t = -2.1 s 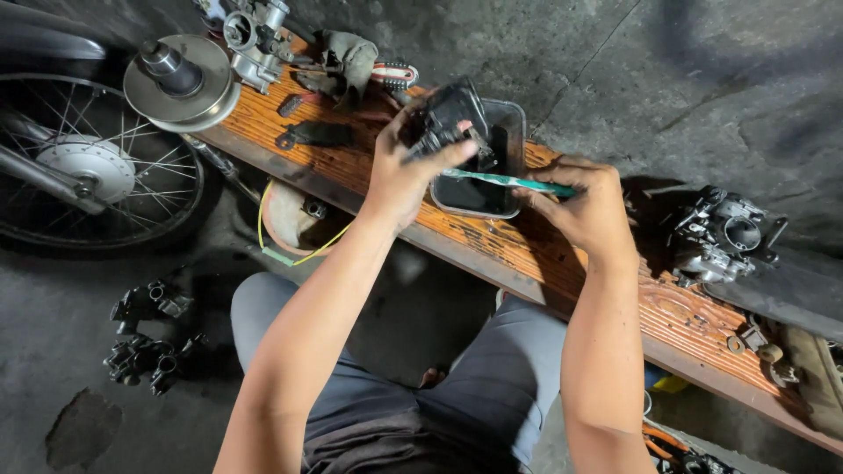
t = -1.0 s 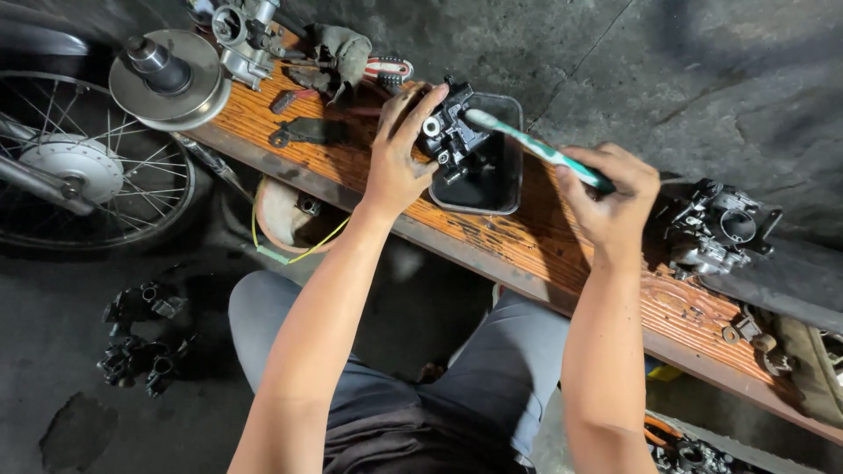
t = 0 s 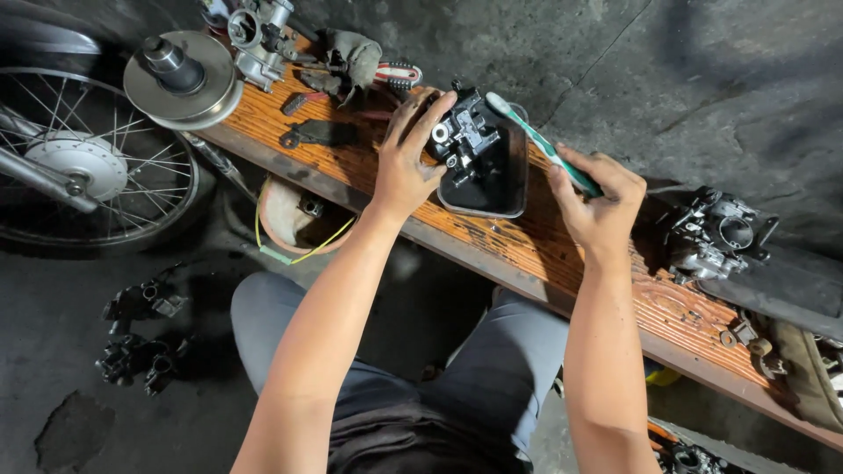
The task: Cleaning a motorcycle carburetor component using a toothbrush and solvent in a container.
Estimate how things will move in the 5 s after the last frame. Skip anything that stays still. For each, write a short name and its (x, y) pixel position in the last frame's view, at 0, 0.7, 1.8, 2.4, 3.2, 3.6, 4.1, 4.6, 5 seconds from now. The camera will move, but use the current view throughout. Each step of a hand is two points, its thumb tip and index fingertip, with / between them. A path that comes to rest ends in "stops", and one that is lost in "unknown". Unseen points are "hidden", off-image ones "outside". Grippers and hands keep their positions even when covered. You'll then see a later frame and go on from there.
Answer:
black carburetor body: (461, 132) (450, 132) (453, 128) (455, 129) (456, 125) (452, 129) (452, 128) (455, 137) (487, 153)
green and white toothbrush: (541, 142) (538, 157) (521, 170) (498, 174) (525, 173) (515, 160) (517, 163) (543, 122) (538, 148)
left hand: (445, 167)/(451, 101) (441, 163)/(443, 99) (442, 162)/(437, 96) (446, 159)/(441, 98) (445, 163)/(439, 95) (446, 157)/(445, 99) (445, 158)/(443, 101) (456, 157)/(436, 100) (482, 162)/(495, 118)
right hand: (554, 172)/(562, 151) (556, 181)/(565, 161) (540, 191)/(545, 169) (516, 193)/(519, 170) (546, 193)/(549, 169) (530, 182)/(536, 163) (535, 185)/(540, 164) (551, 159)/(564, 141) (502, 188)/(532, 135)

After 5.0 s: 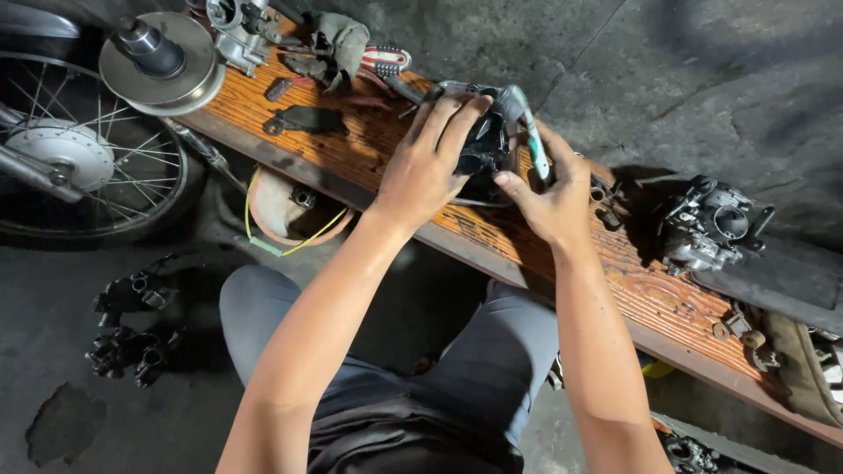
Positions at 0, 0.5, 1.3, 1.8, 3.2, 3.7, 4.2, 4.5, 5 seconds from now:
black carburetor body: (479, 140) (486, 133) (491, 124) (464, 149) (433, 128) stops
green and white toothbrush: (532, 134) (537, 131) (553, 135) (540, 127) (523, 173) (482, 169) (500, 162) (477, 158) (478, 172)
left hand: (474, 149)/(487, 102) (507, 168)/(478, 74) (489, 171)/(476, 88) (483, 199)/(470, 119) (448, 154)/(418, 113) stops
right hand: (494, 176)/(526, 121) (505, 171)/(517, 128) (525, 157)/(521, 135) (512, 159)/(510, 143) (535, 193)/(542, 176) (500, 199)/(505, 178) (520, 185)/(524, 165) (494, 181)/(499, 159) (498, 200)/(500, 180)

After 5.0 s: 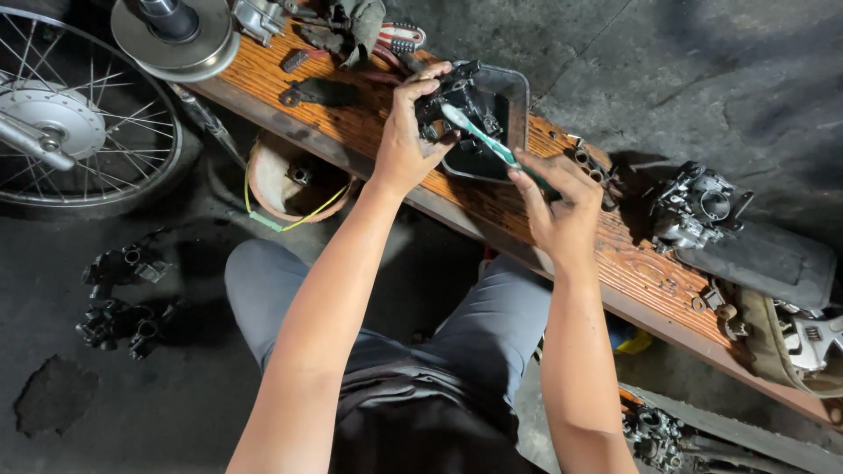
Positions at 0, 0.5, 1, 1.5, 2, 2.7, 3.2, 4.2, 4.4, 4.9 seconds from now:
green and white toothbrush: (498, 147) (527, 152) (541, 146) (519, 152) (517, 150) (509, 144) (526, 126) (565, 109) (563, 144) (522, 154)
left hand: (460, 135)/(436, 89) (461, 136)/(438, 93) (460, 136)/(436, 88) (461, 135)/(434, 86) (460, 135)/(435, 86) (470, 131)/(436, 76) (469, 138)/(455, 79) (467, 137)/(448, 83) (464, 134)/(437, 86) (458, 131)/(427, 89)
right hand: (515, 175)/(519, 155) (538, 176)/(548, 159) (550, 172)/(560, 158) (524, 181)/(530, 164) (524, 183)/(532, 164) (515, 172)/(518, 154) (560, 133)/(552, 114) (592, 115)/(597, 92) (577, 166)/(586, 139) (529, 166)/(531, 149)

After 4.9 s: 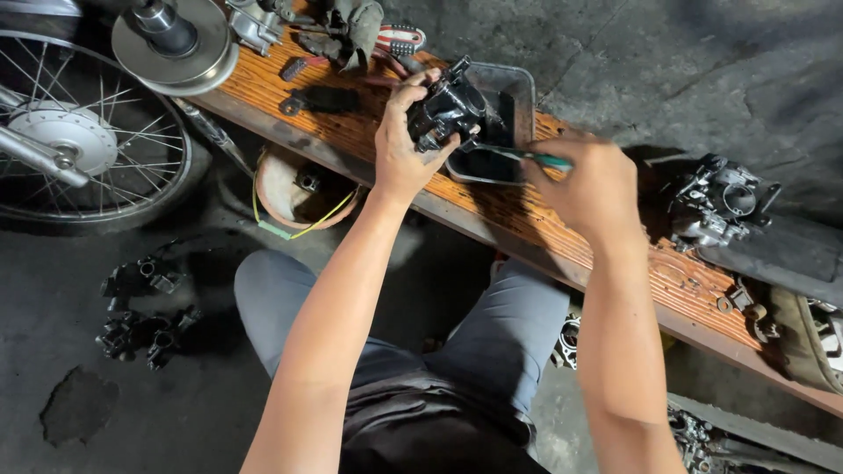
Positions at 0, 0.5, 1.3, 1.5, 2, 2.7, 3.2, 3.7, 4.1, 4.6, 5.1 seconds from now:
black carburetor body: (445, 109) (450, 103) (440, 103) (442, 104) (442, 102) (418, 85) (427, 57) (432, 81) (438, 91) stops
green and white toothbrush: (527, 155) (484, 160) (484, 162) (463, 155) (538, 164) (522, 148) (511, 150) (531, 146) (497, 149) (495, 152) (500, 148)
left hand: (460, 134)/(426, 94) (458, 130)/(431, 76) (455, 127)/(422, 74) (455, 130)/(424, 75) (470, 126)/(422, 73) (450, 110)/(396, 62) (414, 73)/(407, 46) (454, 116)/(405, 77) (476, 133)/(416, 102) (462, 135)/(406, 100) (461, 132)/(405, 97)
right hand: (534, 167)/(535, 149) (503, 181)/(508, 161) (506, 183)/(509, 164) (487, 177)/(488, 158) (554, 182)/(559, 160) (536, 168)/(543, 155) (527, 169)/(531, 154) (546, 171)/(554, 159) (506, 168)/(508, 157) (499, 165)/(504, 160) (509, 170)/(512, 163)

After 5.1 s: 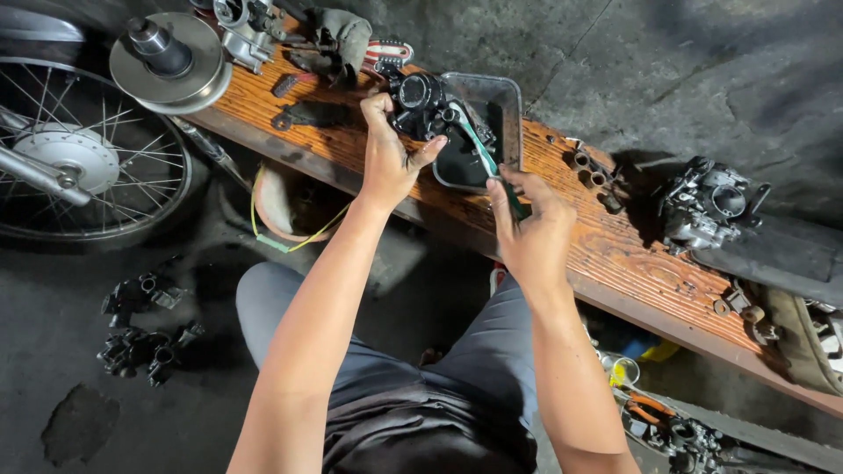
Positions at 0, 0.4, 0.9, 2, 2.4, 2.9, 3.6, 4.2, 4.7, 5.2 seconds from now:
black carburetor body: (423, 104) (426, 107) (426, 107) (440, 113) (418, 98) (408, 96) (350, 79) (353, 87) (354, 88) (363, 82)
green and white toothbrush: (486, 158) (493, 154) (493, 156) (492, 164) (526, 156) (499, 164) (504, 162) (505, 163) (507, 165) (512, 171)
left hand: (450, 143)/(395, 111) (456, 147)/(399, 113) (453, 147)/(400, 118) (461, 154)/(401, 84) (450, 133)/(359, 63) (439, 124)/(363, 60) (388, 103)/(304, 41) (392, 112)/(312, 51) (395, 107)/(309, 52) (456, 109)/(474, 97)
right hand: (495, 180)/(499, 173) (499, 174)/(508, 169) (502, 180)/(509, 169) (497, 191)/(512, 175) (538, 190)/(544, 161) (503, 180)/(523, 150) (509, 173)/(520, 163) (509, 174)/(521, 165) (516, 174)/(525, 166) (522, 176)/(530, 172)

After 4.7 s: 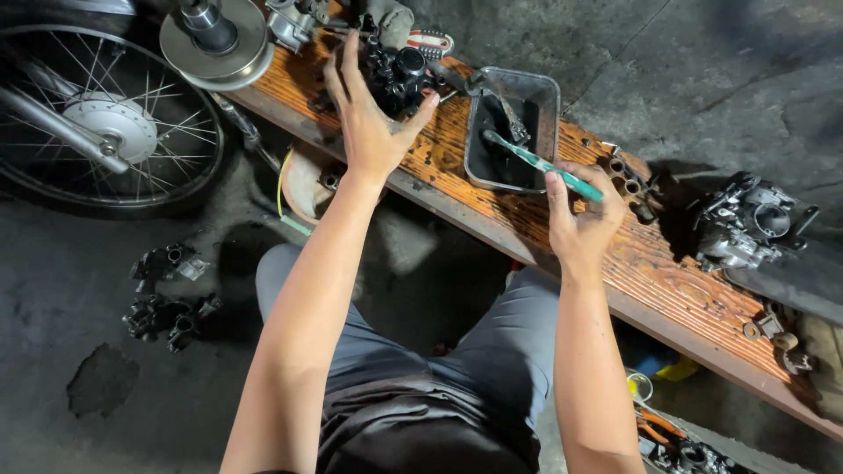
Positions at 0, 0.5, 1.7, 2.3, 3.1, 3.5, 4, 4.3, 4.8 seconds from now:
green and white toothbrush: (541, 165) (546, 171) (555, 168) (605, 169) (558, 147) (555, 146) (580, 138) (571, 138) (563, 140)
metal carburetor linkage bracket: (503, 108) (503, 108) (540, 87) (558, 85) (539, 95) (534, 88) (543, 82) stops
left hand: (433, 99)/(354, 38) (495, 105)/(514, 94) (501, 88)/(529, 51) (514, 87)/(529, 75) (500, 94)/(513, 86) (498, 91)/(504, 60) (498, 113)/(508, 55) stops
right hand: (550, 175)/(561, 167) (557, 178)/(564, 174) (565, 177)/(571, 173) (612, 206)/(622, 195) (565, 180)/(576, 182) (563, 183)/(574, 186) (579, 176)/(590, 174) (579, 179)/(589, 173) (573, 181)/(582, 174)

